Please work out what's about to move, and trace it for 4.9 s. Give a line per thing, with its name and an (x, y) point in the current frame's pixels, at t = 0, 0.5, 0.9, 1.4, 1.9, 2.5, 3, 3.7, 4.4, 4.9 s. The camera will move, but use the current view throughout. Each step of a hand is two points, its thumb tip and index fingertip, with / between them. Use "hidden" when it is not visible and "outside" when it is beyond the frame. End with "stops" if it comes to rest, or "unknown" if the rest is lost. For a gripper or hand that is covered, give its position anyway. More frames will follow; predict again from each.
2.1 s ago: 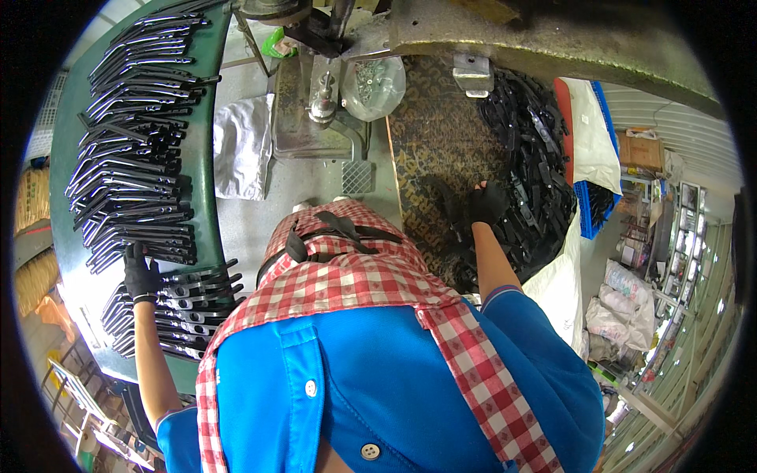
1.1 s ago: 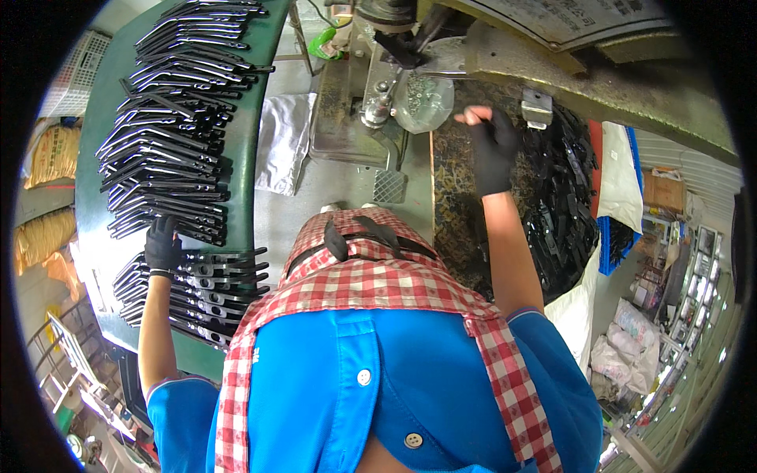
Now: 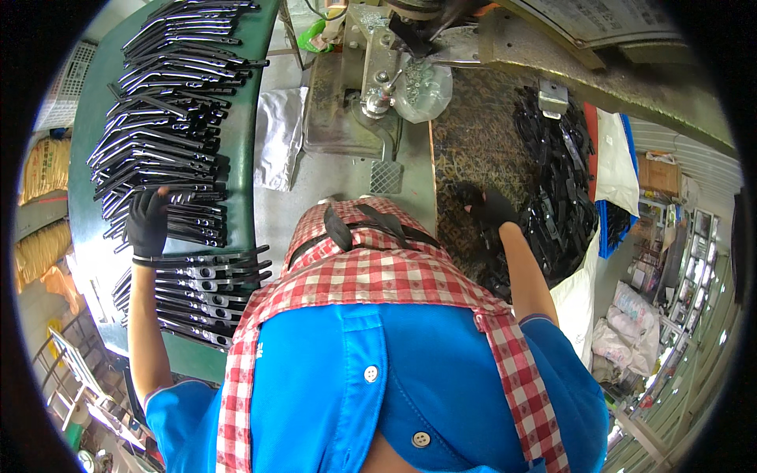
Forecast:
bent black metal tube: (166, 199) (275, 141) (275, 152) (283, 143) (260, 129) (262, 121) (267, 81) (247, 67) (253, 79) (267, 93)
black hooked lever bracket: (471, 196) (486, 134) (460, 129) (444, 123) (424, 104) (441, 121) (447, 80) (447, 77) (450, 94) (476, 66)
left hand: (162, 203)/(164, 189) (322, 151)/(315, 128) (335, 158)/(314, 145) (335, 154)/(320, 140) (311, 134)/(293, 126) (213, 135)/(202, 138) (221, 96)/(213, 100) (278, 76)/(275, 54) (311, 87)/(304, 72) (344, 90)/(359, 73)
right hand: (470, 203)/(484, 196) (549, 126)/(535, 131) (518, 99)/(508, 132) (502, 88)/(493, 118) (429, 128)/(430, 136) (429, 146)/(448, 124) (428, 100)/(439, 76) (426, 104)/(449, 91) (416, 105)/(421, 100) (415, 88)/(419, 83)

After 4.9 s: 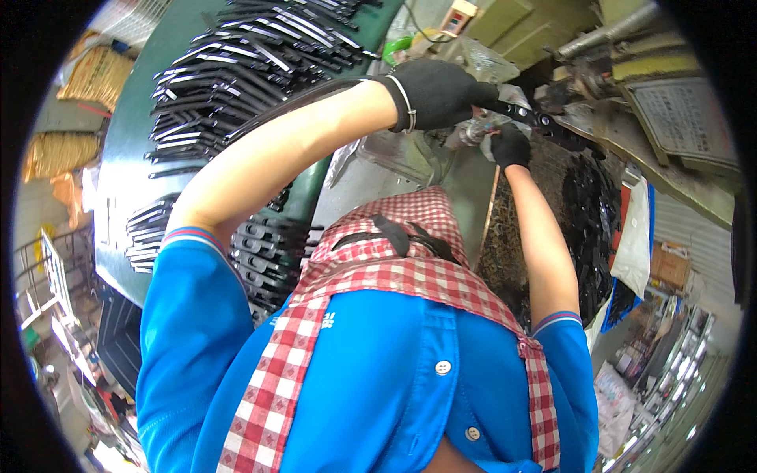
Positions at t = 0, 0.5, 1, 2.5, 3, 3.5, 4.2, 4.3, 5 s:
bent black metal tube: (396, 85) (194, 207) (203, 204) hidden hidden hidden hidden hidden hidden
black hooked lever bracket: (561, 132) (278, 227) (282, 221) hidden hidden hidden hidden hidden hidden
bent black metal tube: (211, 167) (211, 167) (211, 167) (395, 143) (410, 141) (438, 90) (419, 63) (418, 66) (409, 64)
black hooked lever bracket: hidden hidden hidden (518, 203) (519, 188) (539, 140) (523, 140) (533, 147) (532, 135)
left hand: (465, 113)/(480, 104) (198, 230)/(200, 226) (212, 209)/(217, 200) (423, 171)/(407, 149) (435, 167)/(410, 150) (470, 114)/(448, 97) (466, 104)/(450, 84) (462, 106)/(453, 85) (467, 109)/(478, 87)
right hand: (493, 133)/(496, 129) (510, 129)/(508, 127) (529, 111)/(533, 110) (501, 212)/(514, 194) (504, 198)/(514, 178) (521, 147)/(533, 134) (503, 147)/(518, 131) (510, 148)/(527, 132) (489, 138)/(494, 131)

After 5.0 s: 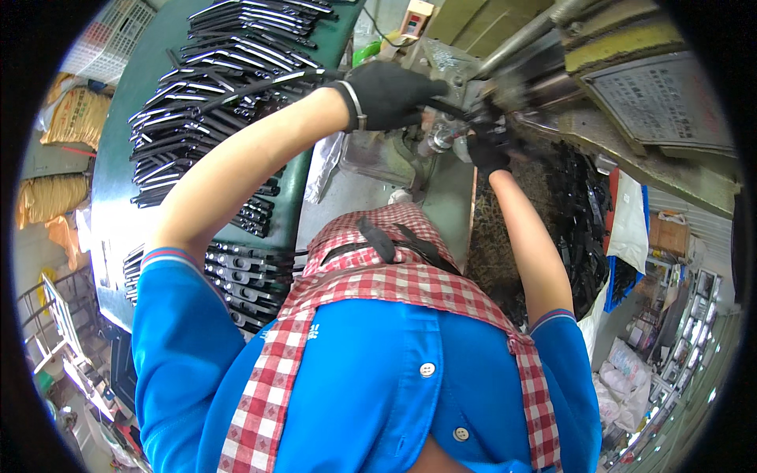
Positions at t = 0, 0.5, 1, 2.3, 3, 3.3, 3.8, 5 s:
bent black metal tube: (361, 82) (189, 207) (186, 257) hidden hidden hidden hidden hidden
black hooked lever bracket: (499, 131) (312, 207) (271, 265) hidden hidden hidden hidden hidden
bent black metal tube: hidden hidden hidden (221, 157) (351, 149) (351, 159) (367, 139) (387, 92)
black hooked lever bracket: hidden hidden hidden (565, 256) (493, 189) (492, 182) (499, 162) (511, 141)
left hand: (428, 116)/(438, 91) (222, 214)/(228, 206) (191, 273)/(191, 266) (227, 161)/(237, 144) (397, 172)/(374, 156) (399, 175)/(377, 161) (412, 157)/(388, 144) (431, 114)/(417, 94)
right hand: (463, 136)/(468, 127) (469, 131)/(475, 129) (501, 112)/(499, 109) (561, 249)/(570, 248) (483, 209)/(493, 179) (479, 200)/(494, 175) (488, 178)/(501, 153) (490, 146)/(505, 136)

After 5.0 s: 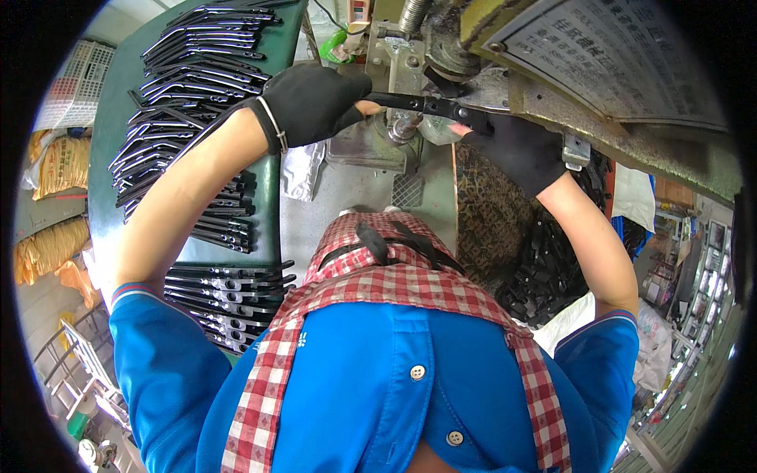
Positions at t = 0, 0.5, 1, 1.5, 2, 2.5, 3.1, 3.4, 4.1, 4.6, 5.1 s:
bent black metal tube: (322, 99) (303, 84) (295, 87) (293, 93) (272, 133) (181, 246) hidden hidden hidden hidden hidden
black hooked lever bracket: (475, 119) (470, 115) (462, 115) (469, 128) (452, 116) (253, 253) hidden hidden hidden hidden hidden
bent black metal tube: hidden hidden hidden hidden hidden hidden hidden (177, 245) (284, 179) (263, 172) (289, 180)
black hooked lever bracket: hidden hidden hidden hidden hidden hidden hidden hidden (465, 170) (455, 164) (450, 163)
left hand: (373, 111)/(358, 91) (272, 95)/(247, 92) (337, 102)/(342, 80) (343, 107)/(343, 88) (328, 132)/(351, 110) (190, 255)/(196, 244) (195, 254)/(194, 236) (184, 251)/(183, 239) (333, 181)/(319, 166) (314, 178)/(293, 162) (338, 182)/(317, 170)
right hand: (450, 130)/(469, 114) (442, 134)/(461, 111) (443, 129)/(464, 106) (437, 135)/(440, 127) (440, 106)/(446, 94) (453, 90)/(453, 88) (432, 112)/(434, 99) (532, 150)/(537, 148) (448, 188)/(454, 157) (438, 189)/(445, 158) (438, 185)/(454, 158)

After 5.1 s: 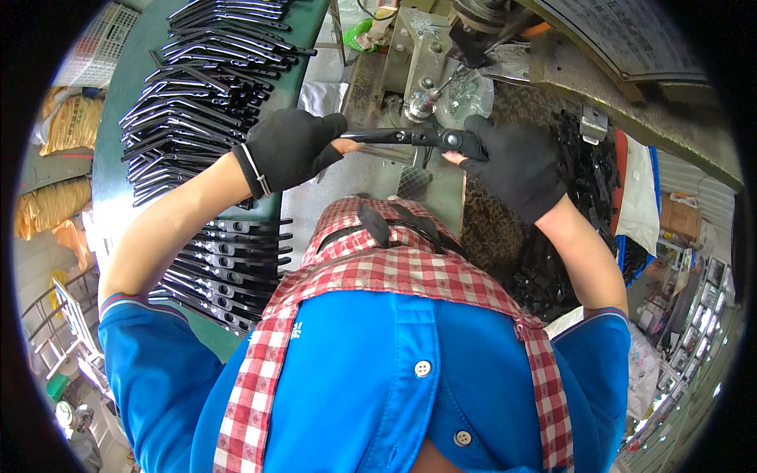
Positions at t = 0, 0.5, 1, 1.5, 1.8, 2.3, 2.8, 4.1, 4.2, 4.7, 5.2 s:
bent black metal tube: (302, 138) (330, 75) (337, 61) (327, 56) (322, 58) (322, 72) (183, 224) hidden hidden hidden hidden
black hooked lever bracket: (466, 143) (492, 93) (491, 90) (482, 110) (489, 110) (505, 88) (262, 226) hidden hidden hidden hidden
bent black metal tube: hidden hidden hidden hidden hidden hidden hidden (180, 189) (174, 190) (287, 140) (306, 134)
black hooked lever bracket: hidden hidden hidden hidden hidden hidden hidden hidden hidden (539, 160) (493, 143)
left hand: (351, 146)/(331, 133) (381, 86)/(359, 77) (391, 76)/(372, 69) (379, 78)/(377, 62) (373, 81)/(366, 65) (369, 87)/(387, 66) (194, 235)/(198, 225) (179, 202)/(184, 190) (173, 201)/(180, 188) (313, 147)/(314, 126) (358, 145)/(342, 130)
right hand: (451, 163)/(470, 139) (472, 109)/(482, 82) (468, 109)/(483, 91) (462, 122)/(476, 105) (439, 161)/(443, 153) (455, 100)/(459, 94) (462, 102)/(464, 96) (551, 177)/(550, 174) (570, 201)/(578, 205) (543, 160)/(548, 154) (503, 130)/(490, 137)

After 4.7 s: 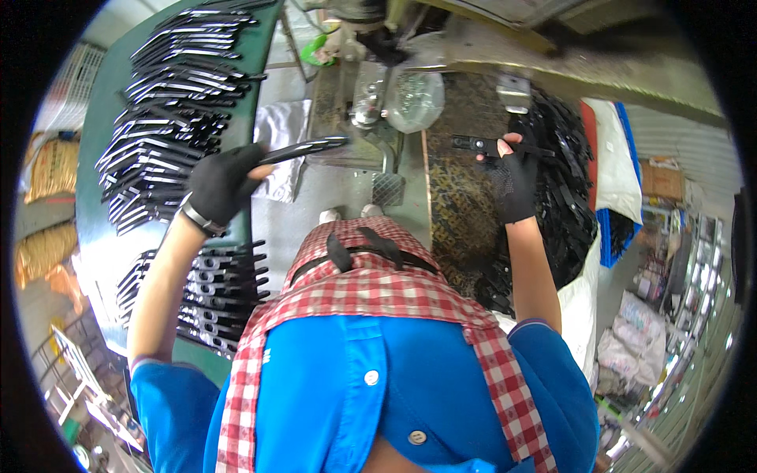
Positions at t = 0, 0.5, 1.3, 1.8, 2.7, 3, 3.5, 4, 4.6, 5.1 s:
bent black metal tube: (242, 166) (256, 158) (270, 103) (273, 98) (265, 87) (274, 92) (151, 264) (166, 254) hidden hidden
black hooked lever bracket: (502, 147) (449, 137) (442, 91) (438, 102) (443, 101) (462, 77) (232, 249) (238, 246) hidden hidden
bent black metal tube: hidden hidden hidden hidden hidden hidden hidden hidden (164, 226) (179, 183)
left hand: (267, 169)/(267, 149) (304, 161)/(289, 149) (315, 101)/(302, 93) (321, 99)/(312, 89) (314, 96)/(315, 79) (321, 93)/(341, 71) (169, 272)/(171, 268) (175, 244)/(173, 236) (175, 232)/(174, 222) (185, 186)/(192, 166)
right hand: (500, 145)/(506, 138) (449, 121)/(438, 131) (445, 78)/(445, 87) (433, 84)/(430, 100) (414, 105)/(430, 96) (414, 105)/(417, 98) (422, 98)/(425, 100) (417, 70)/(420, 68) (451, 126)/(455, 122) (535, 218)/(546, 213)

